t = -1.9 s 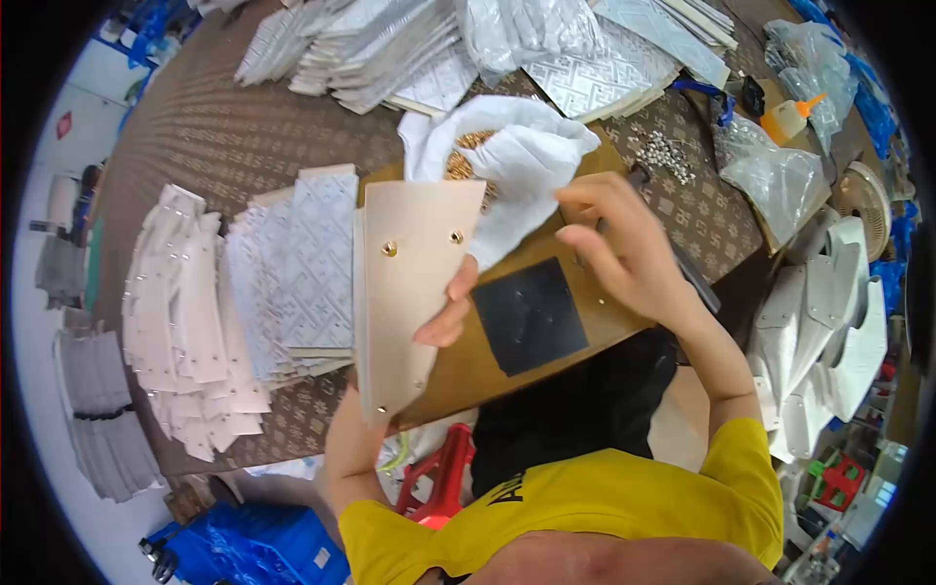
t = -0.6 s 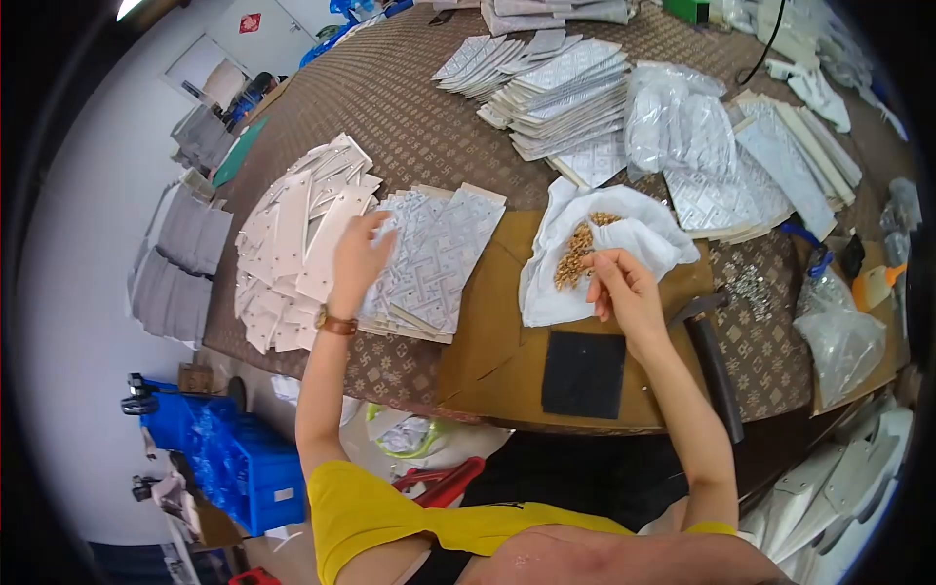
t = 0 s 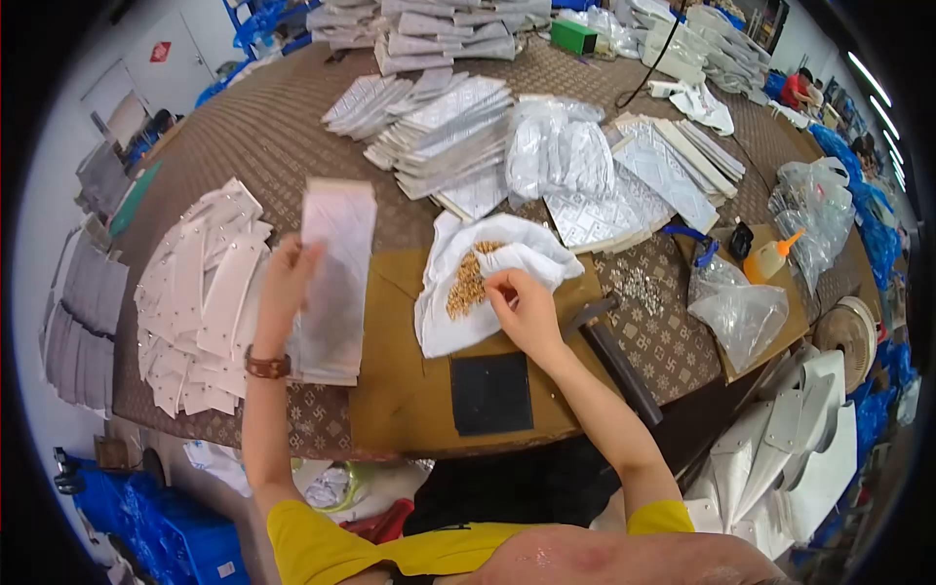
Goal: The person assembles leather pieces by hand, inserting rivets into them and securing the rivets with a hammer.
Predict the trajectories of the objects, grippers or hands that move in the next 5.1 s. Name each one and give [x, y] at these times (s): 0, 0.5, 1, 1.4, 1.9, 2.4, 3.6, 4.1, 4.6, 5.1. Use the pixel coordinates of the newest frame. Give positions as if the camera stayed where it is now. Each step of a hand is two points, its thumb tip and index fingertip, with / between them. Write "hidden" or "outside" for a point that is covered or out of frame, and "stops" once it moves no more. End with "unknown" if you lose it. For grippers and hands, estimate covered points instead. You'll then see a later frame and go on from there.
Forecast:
hammer with dark handle: [611, 351] [611, 351] [611, 351] [611, 351] [611, 351] [611, 351] [611, 351] [611, 351] [605, 340] [579, 417]
cream leather panel with patterned lining: [333, 278] [333, 286] [389, 308] [423, 338] [458, 403] stops
left hand: [321, 250]/[319, 251] [328, 277]/[367, 251] [368, 288]/[373, 250] [412, 314]/[420, 285] [481, 392]/[494, 384] [486, 384]/[494, 373] [486, 377]/[492, 370] [488, 376]/[489, 367] stops
right hand: [488, 288]/[489, 284] [485, 304]/[486, 298] [500, 341]/[493, 332] [532, 390]/[513, 375] [633, 309]/[633, 298] [630, 304]/[630, 292] [515, 373]/[512, 358] [517, 385]/[508, 374] [599, 344]/[610, 332] [563, 420]/[566, 404]

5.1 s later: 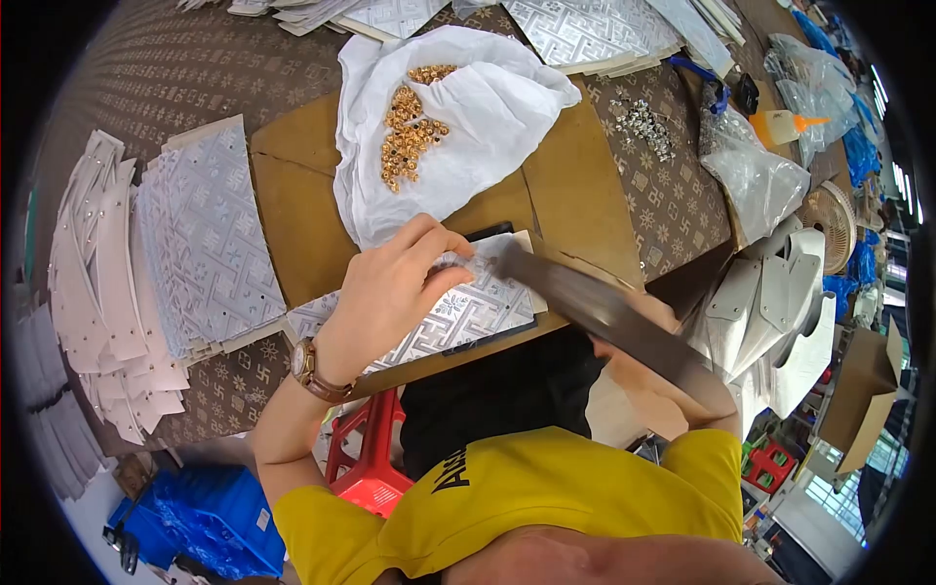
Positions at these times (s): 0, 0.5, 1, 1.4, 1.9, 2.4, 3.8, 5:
hammer with dark handle: [592, 304] [623, 194] [626, 206] [626, 206] [626, 206] [626, 206] [625, 197] [635, 208]
cream leather panel with patterned lining: [434, 306] [280, 223] [254, 233] [402, 255] [431, 271] [432, 269] [425, 278] [365, 264]
small gold rivet: hidden hidden [288, 146] hidden hidden hidden hidden [365, 199]
left hand: [468, 275]/[458, 256] [324, 195]/[333, 176] [230, 196]/[280, 187] [375, 229]/[364, 190] [453, 262]/[445, 215] [447, 266]/[438, 216] [446, 264]/[436, 219] [373, 232]/[437, 225]
right hand: [584, 324]/[583, 299] [604, 190]/[613, 175] [428, 192]/[425, 181] [522, 270]/[508, 256] [651, 152]/[650, 140] [644, 149]/[644, 138] [631, 192]/[648, 179] [452, 193]/[448, 152]

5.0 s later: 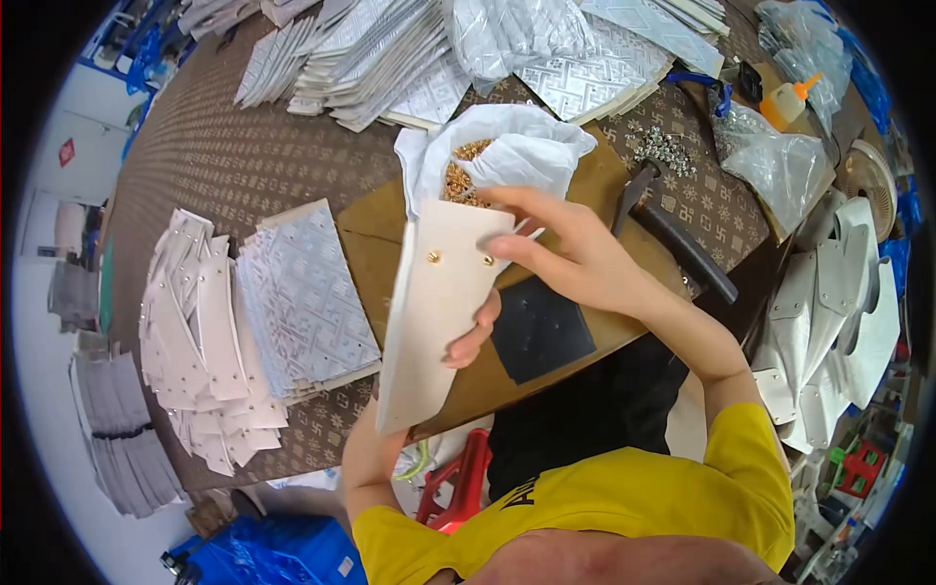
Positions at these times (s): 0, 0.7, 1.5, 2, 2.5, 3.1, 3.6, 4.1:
cream leather panel with patterned lining: [439, 304] [277, 330] [427, 299] [490, 335] stops
left hand: [443, 281]/[493, 272] [314, 334]/[294, 295] [390, 281]/[389, 258] [513, 317]/[517, 302] stops
right hand: [494, 244]/[486, 215] [479, 230]/[480, 236] [551, 302]/[550, 294] [668, 172]/[665, 164] [667, 168]/[661, 155] [668, 166]/[667, 160] [555, 286]/[552, 276] [594, 287]/[586, 269]

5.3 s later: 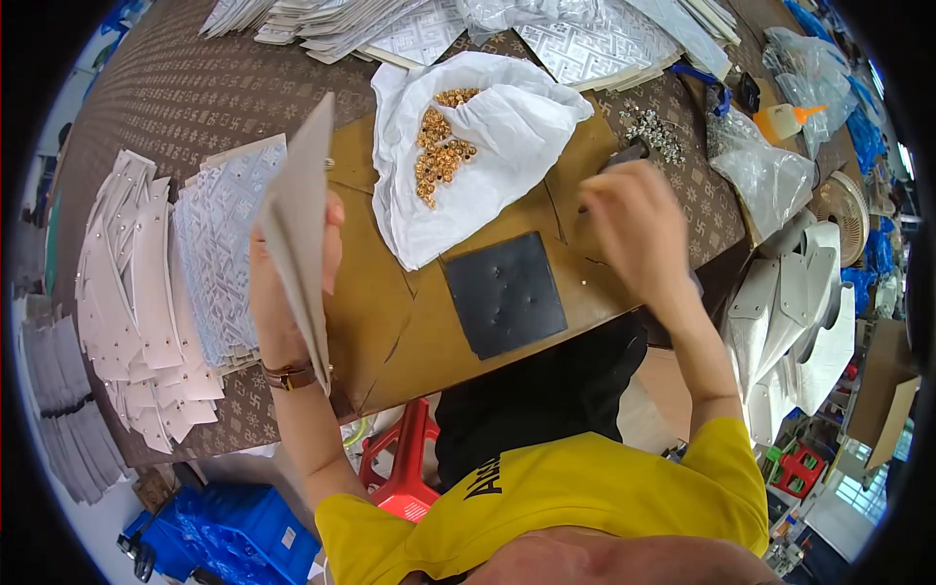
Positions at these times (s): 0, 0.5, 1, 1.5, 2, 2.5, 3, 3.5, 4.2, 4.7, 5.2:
hammer with dark handle: [629, 161] [629, 161] [629, 161] [629, 161] [629, 161] [629, 161] [639, 197] [574, 270] [659, 214] stops
cream leather panel with patterned lining: [300, 234] [341, 230] [445, 274] [454, 285] [452, 286] [451, 288] [453, 284] [449, 279] [358, 268] [413, 268] [421, 272]
left hand: [318, 233]/[324, 203] [311, 207]/[291, 169] [455, 262]/[443, 216] [472, 272]/[468, 228] [474, 270]/[472, 228] [482, 279]/[474, 228] [482, 287]/[469, 230] [484, 281]/[467, 221] [344, 201]/[417, 240] [405, 187]/[486, 226] [437, 220]/[525, 265]
right hand: [589, 197]/[594, 184] [459, 222]/[460, 212] [587, 222]/[586, 207] [660, 155]/[662, 147] [603, 223]/[607, 218] [515, 270]/[522, 256] [633, 196]/[651, 180] [579, 294]/[567, 265] [448, 208]/[448, 187] [462, 222]/[461, 196] [469, 189]/[473, 187]

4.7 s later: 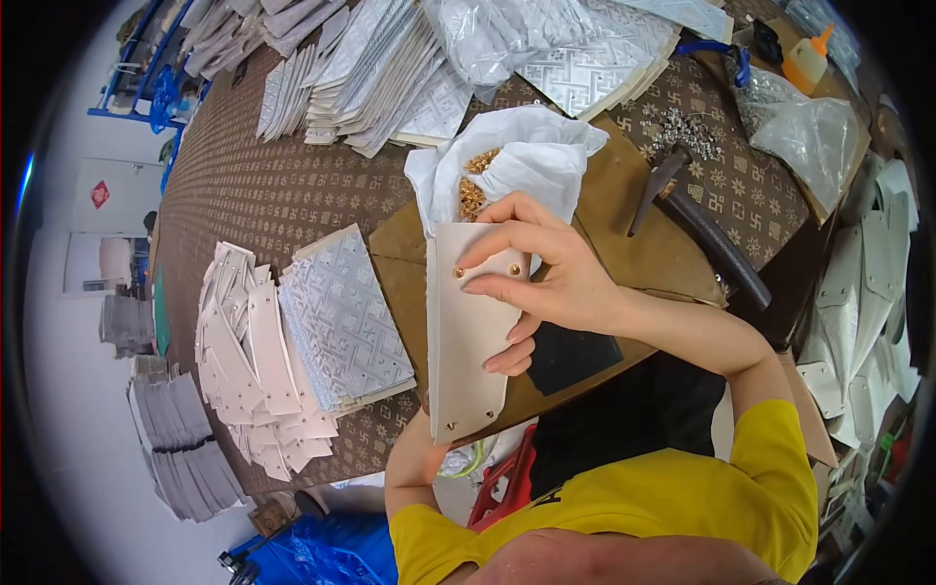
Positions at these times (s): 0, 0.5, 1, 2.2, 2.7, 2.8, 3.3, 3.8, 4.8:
cream leather panel with patterned lining: [471, 325] [479, 326] [482, 330] [190, 363] [271, 350] stops
cream leather panel with patterned lining: [351, 317] [351, 317] [351, 317] [351, 317] [349, 320] [347, 318] [287, 302] [362, 301] [409, 299]
left hand: [450, 259]/[514, 285] [473, 288]/[551, 315] [474, 299]/[552, 314] [161, 370]/[141, 365] [349, 298]/[314, 281] [343, 299]/[306, 283] [258, 299]/[262, 295] [345, 290]/[367, 267] [387, 280]/[394, 251]
right hand: [478, 293]/[469, 275] [482, 262]/[487, 259] [481, 262]/[478, 245] [494, 227]/[487, 212] [488, 241]/[484, 232] [489, 241]/[484, 233] [505, 232]/[500, 217] [515, 229]/[507, 220] [525, 223]/[530, 218]

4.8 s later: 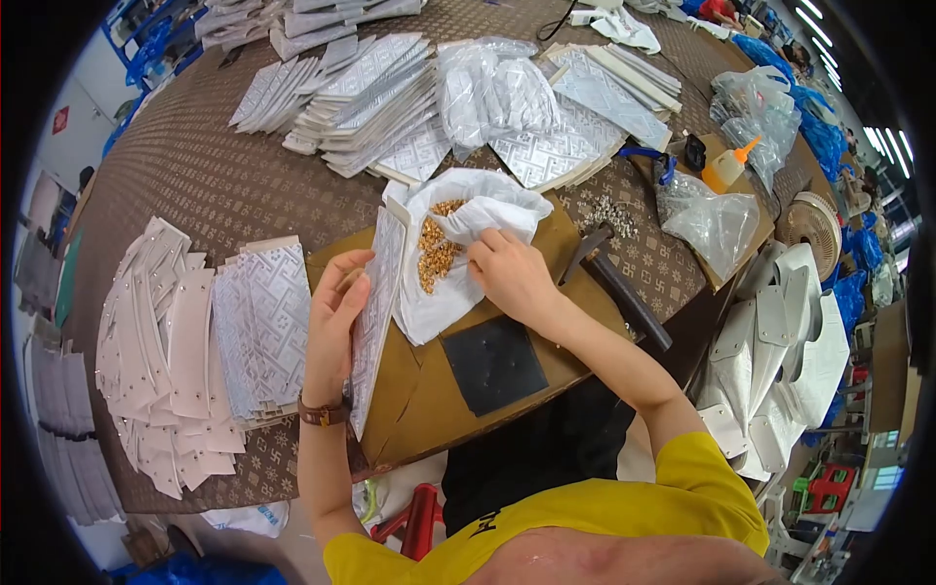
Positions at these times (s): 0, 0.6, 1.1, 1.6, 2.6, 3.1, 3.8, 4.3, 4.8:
hammer with dark handle: [614, 281] [614, 281] [614, 281] [614, 281] [614, 281] [618, 258] [569, 263] [587, 278] [587, 278]
cream leather panel with patterned lining: [377, 300] [436, 320] [460, 368] [460, 366] [459, 370] [458, 370] [418, 305] [384, 304] [437, 319]
left hand: [363, 277]/[370, 256] [423, 315]/[418, 283] [475, 367]/[484, 341] [473, 364]/[480, 339] [471, 361]/[477, 339] [471, 360]/[473, 343] [397, 292]/[395, 277] [370, 276]/[368, 256] [428, 309]/[415, 280]
right hand: [476, 263]/[481, 259] [537, 323]/[533, 316] [621, 231]/[619, 223] [606, 244]/[605, 238] [515, 323]/[518, 310] [603, 285]/[611, 269] [558, 268]/[559, 251] [462, 287]/[462, 277] [530, 329]/[524, 315]

